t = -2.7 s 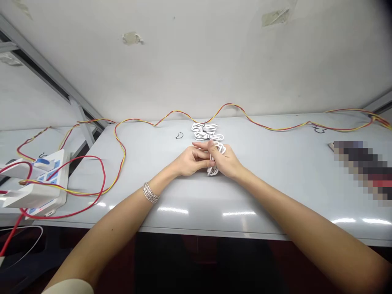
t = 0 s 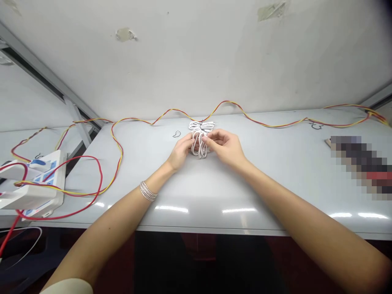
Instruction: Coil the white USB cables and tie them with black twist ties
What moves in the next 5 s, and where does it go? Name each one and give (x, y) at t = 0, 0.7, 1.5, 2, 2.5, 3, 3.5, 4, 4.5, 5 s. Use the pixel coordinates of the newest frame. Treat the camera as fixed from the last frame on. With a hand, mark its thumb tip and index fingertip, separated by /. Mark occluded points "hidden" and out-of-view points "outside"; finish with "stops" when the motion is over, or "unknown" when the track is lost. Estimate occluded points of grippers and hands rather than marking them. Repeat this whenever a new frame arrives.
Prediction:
white USB cable: (199, 145) (196, 147) (196, 150) (196, 151) (197, 151) (200, 149) (204, 146) (202, 144) (203, 146) (199, 136)
left hand: (198, 139)/(202, 140) (206, 141)/(203, 142) (206, 141)/(203, 143) (205, 145)/(202, 150) (207, 142)/(202, 153) (206, 143)/(203, 142) (207, 152)/(210, 148) (205, 147)/(204, 155) (208, 148)/(204, 157) (203, 142)/(201, 151)
right hand: (201, 138)/(206, 140) (199, 140)/(202, 144) (200, 144)/(203, 138) (202, 143)/(200, 137) (199, 142)/(198, 140) (202, 140)/(202, 140) (204, 138)/(208, 139) (204, 133)/(207, 140) (202, 138)/(208, 143) (204, 123)/(205, 130)

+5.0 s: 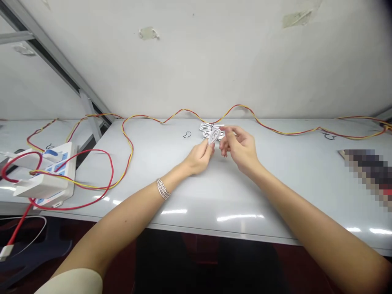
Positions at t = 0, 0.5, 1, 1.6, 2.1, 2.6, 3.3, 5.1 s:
white USB cable: (213, 137) (183, 125) (189, 125) (201, 132) (204, 132) (203, 134) stops
black twist tie: (187, 134) (197, 136) (207, 139) (206, 138) (206, 137) (199, 134) (201, 132) (203, 136)
left hand: (215, 144)/(213, 152) (187, 127)/(191, 135) (192, 129)/(194, 134) (201, 138)/(199, 143) (205, 135)/(201, 145) (200, 132)/(200, 144) (205, 140)/(201, 149) unknown
right hand: (222, 125)/(220, 132) (194, 142)/(191, 144) (204, 142)/(209, 143) (207, 135)/(208, 137) stops

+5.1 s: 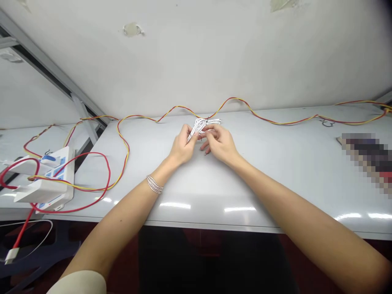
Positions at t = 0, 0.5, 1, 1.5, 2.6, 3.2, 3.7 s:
right hand: (203, 132)/(202, 132) (191, 138)/(195, 143) (193, 139)/(195, 140) (196, 137)/(197, 138) (198, 136)/(202, 135) (205, 137)/(202, 139) (205, 134)/(201, 133)

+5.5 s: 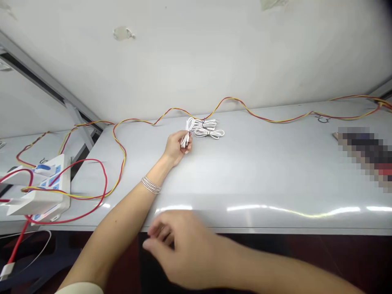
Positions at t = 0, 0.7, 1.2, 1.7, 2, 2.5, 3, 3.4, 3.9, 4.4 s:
white USB cable: (187, 134) (188, 137) (189, 137) (190, 137) (189, 137) (191, 138) (193, 138) (193, 138) (193, 138) (196, 143)
black twist tie: (188, 132) (189, 134) (191, 135) (191, 136) (191, 135) (193, 136) (194, 137) (194, 137) (195, 138) (198, 141)
left hand: (188, 132)/(190, 136) (190, 133)/(192, 137) (191, 134)/(193, 138) (193, 135)/(194, 139) (191, 134)/(192, 138) (192, 135)/(194, 138) (193, 135)/(194, 140) (194, 135)/(194, 140) (196, 137)/(195, 140) (202, 139)/(200, 142)

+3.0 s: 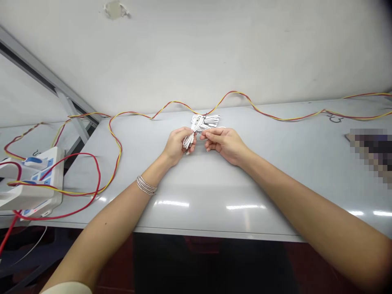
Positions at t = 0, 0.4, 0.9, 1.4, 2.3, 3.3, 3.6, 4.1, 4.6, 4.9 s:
white USB cable: (192, 133) (192, 133) (193, 134) (196, 139) (201, 135) (204, 142) (208, 141) (200, 139) (201, 140) (202, 146)
black twist tie: (194, 132) (194, 132) (195, 134) (198, 137) (202, 136) (203, 136) (204, 137) (202, 134) (202, 136) (201, 140)
left hand: (193, 131)/(194, 135) (194, 131)/(194, 135) (196, 132)/(195, 136) (203, 135)/(200, 138) (208, 138)/(203, 134) (204, 140)/(205, 132) (204, 143)/(204, 134) (204, 134)/(203, 129) (204, 136)/(201, 139) (200, 134)/(199, 145)
right hand: (201, 133)/(203, 135) (199, 136)/(208, 140) (198, 138)/(201, 134) (199, 139)/(201, 140) (200, 131)/(206, 143) (203, 133)/(210, 143) (202, 134)/(210, 144) (204, 136)/(208, 146) (204, 136)/(210, 147) (204, 138)/(209, 149)

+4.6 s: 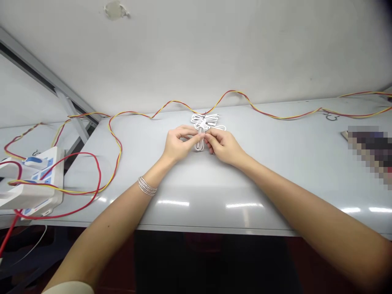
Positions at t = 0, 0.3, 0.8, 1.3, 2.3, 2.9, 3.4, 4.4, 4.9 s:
white USB cable: (200, 139) (202, 144) (205, 137) (177, 127) (180, 128) stops
black twist tie: (202, 135) (200, 138) (200, 137) (178, 126) stops
white USB cable with black tie: (211, 127) (211, 127) (211, 127) (210, 129) (202, 129) (206, 138) stops
left hand: (204, 135)/(201, 138) (200, 133)/(198, 144) (200, 128)/(189, 126) (169, 122)/(163, 120) (205, 133)/(199, 134) (208, 142)/(202, 142) (207, 139)/(203, 140) (200, 133)/(201, 135) (206, 138)/(202, 136)
right hand: (204, 134)/(210, 146) (203, 137)/(208, 148) (208, 138)/(205, 141) (215, 134)/(216, 126) (204, 138)/(210, 133) (206, 130)/(204, 141) (204, 130)/(209, 140) (203, 134)/(204, 136) (204, 135)/(206, 140)

